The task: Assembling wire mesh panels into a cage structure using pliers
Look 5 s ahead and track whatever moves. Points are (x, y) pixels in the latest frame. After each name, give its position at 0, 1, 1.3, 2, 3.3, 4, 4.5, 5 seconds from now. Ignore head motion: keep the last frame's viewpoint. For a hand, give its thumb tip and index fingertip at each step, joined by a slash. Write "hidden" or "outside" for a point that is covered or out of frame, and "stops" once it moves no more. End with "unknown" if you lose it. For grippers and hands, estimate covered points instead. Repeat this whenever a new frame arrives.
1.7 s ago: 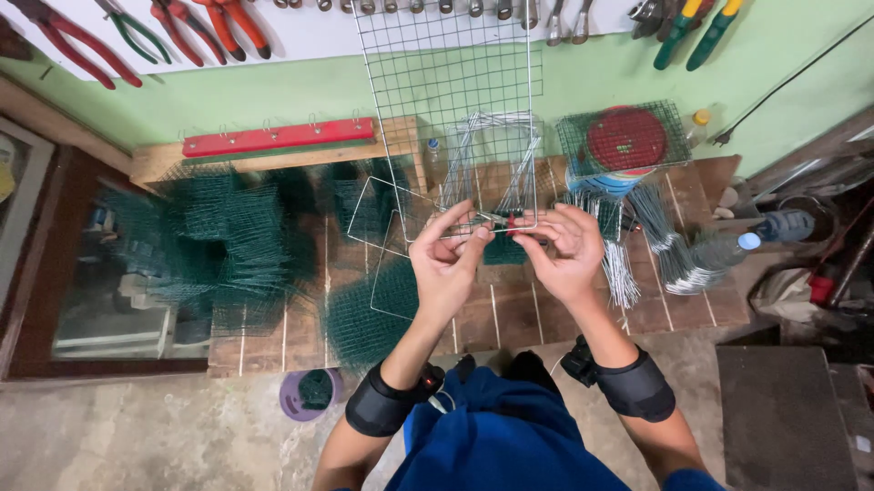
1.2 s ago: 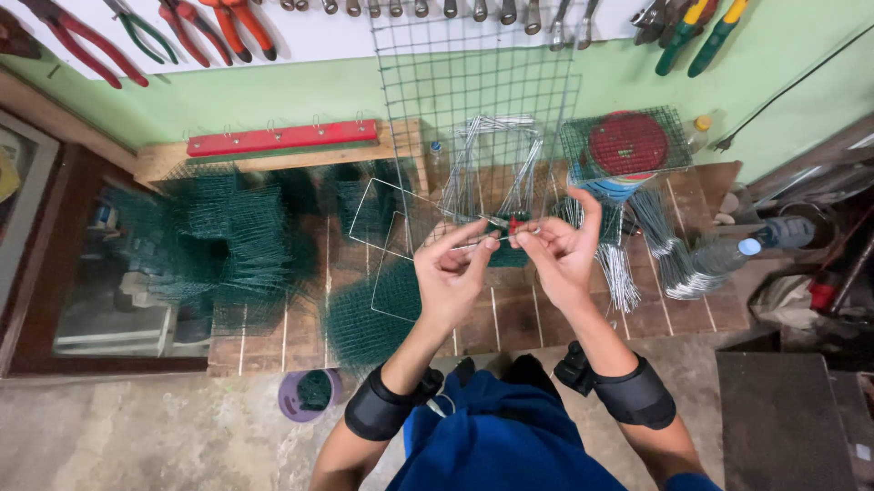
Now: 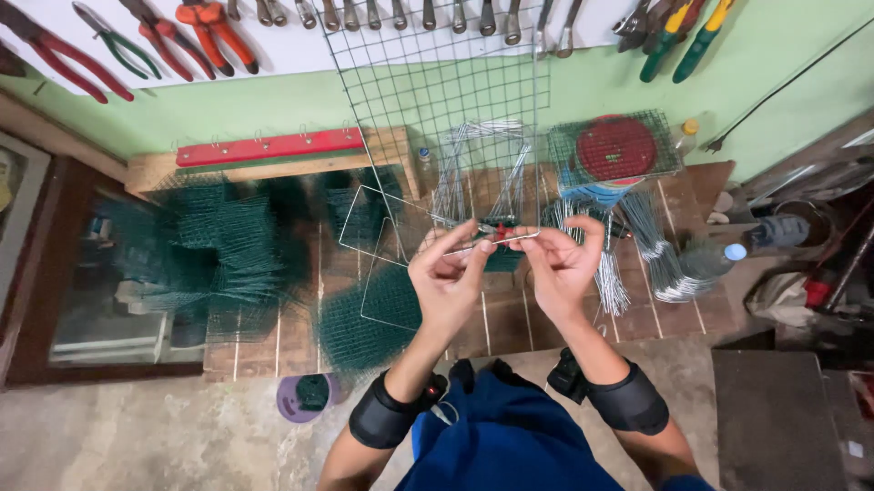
green wire mesh panel with silver frame: (448, 116) (475, 120) (477, 120) (639, 192) (590, 153) (590, 174) (613, 177) (603, 174)
left hand: (484, 246)/(475, 221) (518, 244)/(506, 224) (525, 250)/(514, 229) (543, 264)/(547, 258) (491, 232)/(485, 206) (536, 269)/(523, 233) (526, 252)/(520, 244) (543, 262)/(514, 246)
right hand: (528, 240)/(564, 219) (563, 237)/(606, 216) (569, 239)/(608, 228) (575, 239)/(598, 212) (584, 223)/(574, 219) (592, 234)/(580, 230) (596, 239)/(585, 234) (591, 242)/(582, 235)

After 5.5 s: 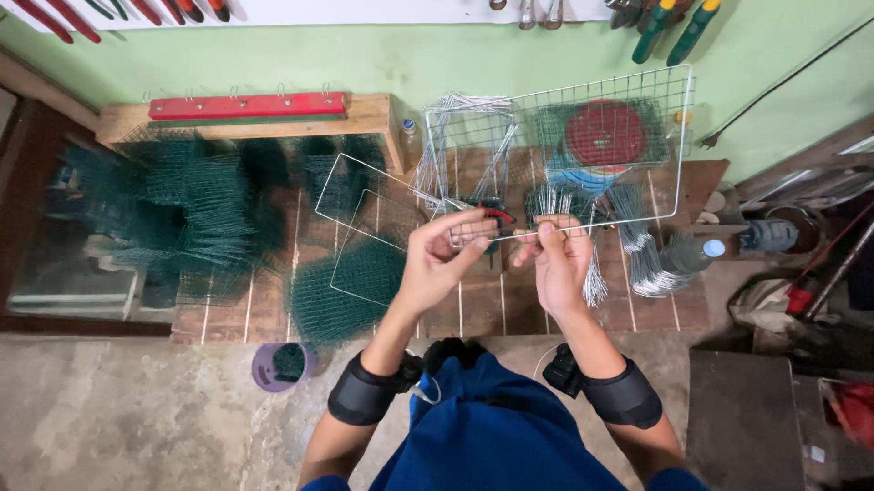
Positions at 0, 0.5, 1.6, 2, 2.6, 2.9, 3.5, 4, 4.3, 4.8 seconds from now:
green wire mesh panel with silver frame: (560, 158) (565, 159) (516, 169) (522, 175) (530, 174) (516, 170) (499, 169) (485, 182) (482, 175) (407, 163)
left hand: (484, 243)/(485, 210) (468, 243)/(475, 216) (486, 251)/(473, 215) (482, 237)/(479, 227) (491, 245)/(490, 229) (471, 237)/(472, 212) (475, 243)/(470, 218) (464, 242)/(457, 220) (462, 243)/(459, 221) (400, 229)/(399, 207)
right hand: (549, 227)/(542, 221) (553, 227)/(546, 220) (534, 233)/(552, 205) (509, 248)/(555, 203) (514, 235)/(559, 213) (546, 235)/(549, 212) (534, 233)/(541, 217) (521, 239)/(527, 227) (517, 239)/(525, 224) (499, 222)/(538, 175)

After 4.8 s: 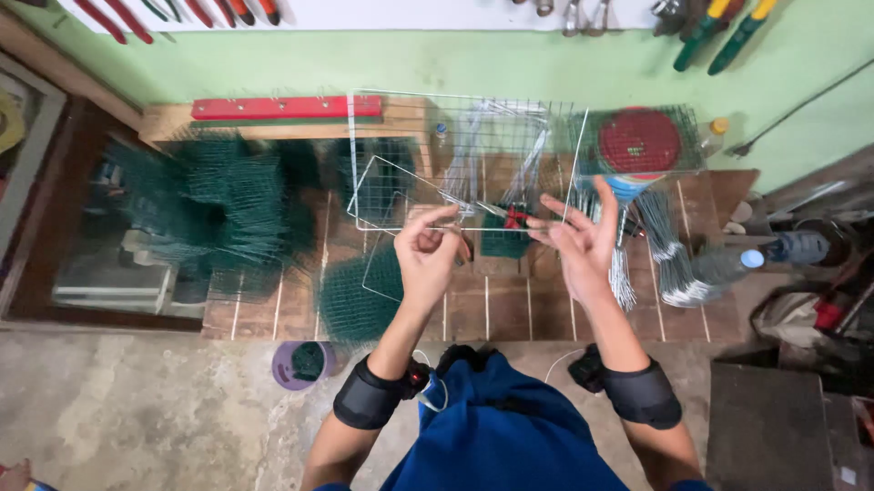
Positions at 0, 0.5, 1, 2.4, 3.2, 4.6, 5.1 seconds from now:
green wire mesh panel with silver frame: (464, 166) (435, 162) (447, 161) (440, 154) (409, 149) (389, 171) (393, 159)
left hand: (455, 231)/(456, 210) (454, 242)/(443, 188) (460, 242)/(447, 185) (448, 221)/(446, 184) (457, 225)/(453, 186) (463, 245)/(456, 223) (458, 241)/(447, 209)
right hand: (555, 226)/(596, 180) (483, 241)/(496, 217) (489, 233)/(512, 221) (488, 225)/(520, 197) (482, 232)/(488, 212) (487, 237)/(505, 249) (488, 241)/(500, 228)

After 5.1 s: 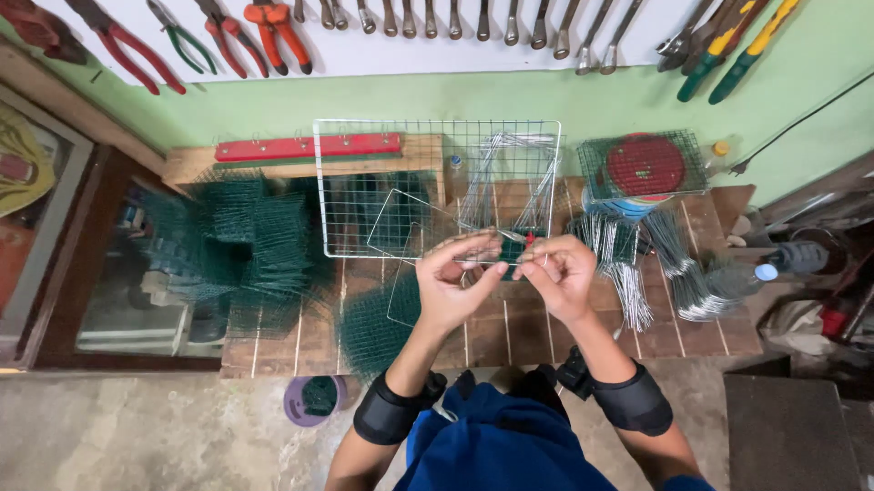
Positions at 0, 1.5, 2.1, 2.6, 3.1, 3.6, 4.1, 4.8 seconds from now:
green wire mesh panel with silver frame: (437, 192) (525, 164) (518, 161) (548, 150) (550, 148) (552, 147) (553, 147) (510, 158)
left hand: (501, 266)/(491, 236) (510, 283)/(502, 224) (506, 279)/(497, 250) (489, 253)/(489, 240) (478, 259)/(489, 237) (495, 261)/(493, 234) stops
right hand: (527, 266)/(538, 252) (554, 253)/(558, 227) (545, 257)/(552, 234) (538, 261)/(554, 240) (541, 262)/(557, 241) (541, 260)/(555, 242) (537, 263)/(552, 246) (530, 268)/(545, 235)

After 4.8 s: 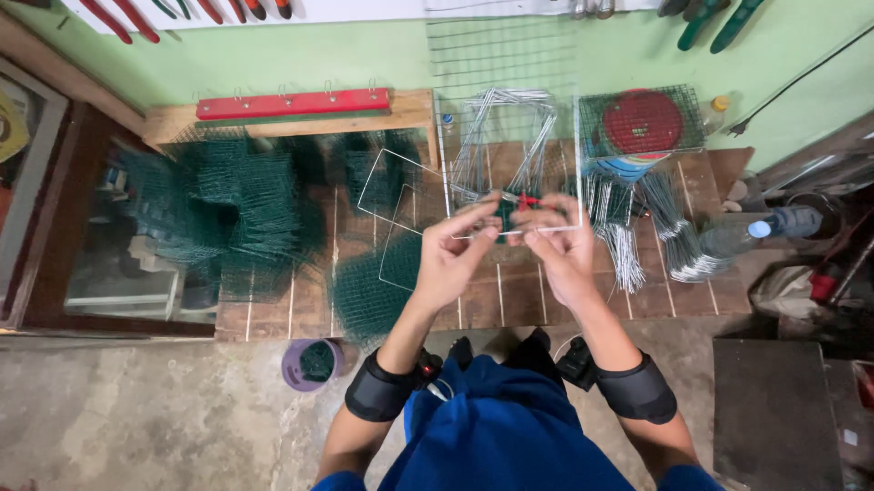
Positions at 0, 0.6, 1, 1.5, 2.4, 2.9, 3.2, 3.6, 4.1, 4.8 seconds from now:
green wire mesh panel with silver frame: (508, 116) (530, 125) (534, 130) (512, 112) (500, 122) (464, 135) (468, 129) (459, 117) (460, 117) (451, 120)
left hand: (492, 233)/(497, 203) (510, 259)/(509, 214) (509, 246)/(510, 218) (500, 230)/(499, 200) (471, 227)/(444, 176) (493, 235)/(494, 208) (495, 233)/(498, 209) (498, 243)/(496, 207) (506, 243)/(504, 211) (498, 231)/(499, 214)
right hand: (528, 234)/(544, 199) (528, 253)/(548, 232) (533, 239)/(547, 234) (528, 229)/(538, 213) (518, 238)/(529, 224) (512, 245)/(519, 233) (513, 240)/(520, 232) (514, 235)/(523, 241) (520, 232)/(553, 218) (520, 228)/(549, 209)

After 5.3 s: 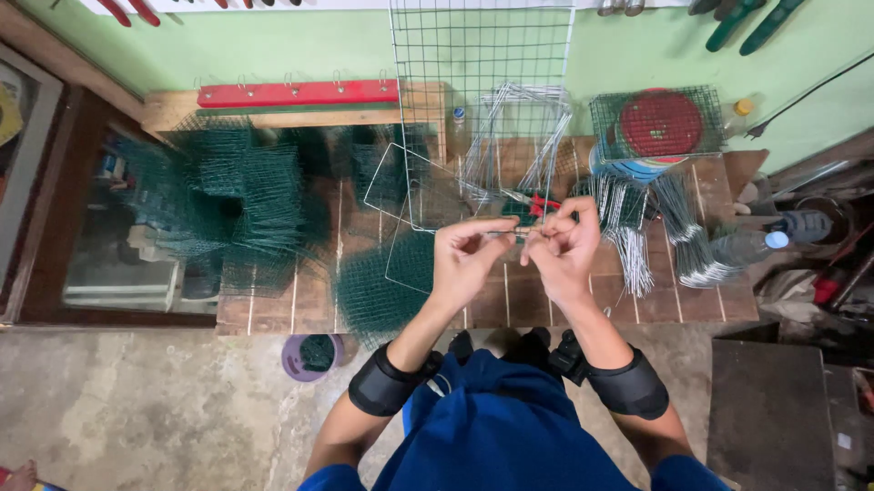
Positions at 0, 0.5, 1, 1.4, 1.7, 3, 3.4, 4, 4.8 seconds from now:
green wire mesh panel with silver frame: (481, 116) (500, 121) (506, 120) (516, 121) (597, 102) (605, 212) (694, 162) (688, 120) (689, 124)
left hand: (509, 240)/(511, 223) (504, 241)/(511, 228) (500, 243)/(505, 237) (503, 244)/(508, 228) (478, 232)/(474, 190) (543, 248)/(518, 190) (629, 212)/(600, 143) (625, 147)/(618, 131) (632, 163)/(632, 132)
right hand: (531, 232)/(562, 218) (522, 237)/(545, 216) (519, 241)/(521, 214) (518, 245)/(523, 221) (570, 220)/(577, 206) (685, 234)/(687, 212) (763, 196)/(762, 166) (742, 158)/(742, 122) (737, 161)/(741, 133)

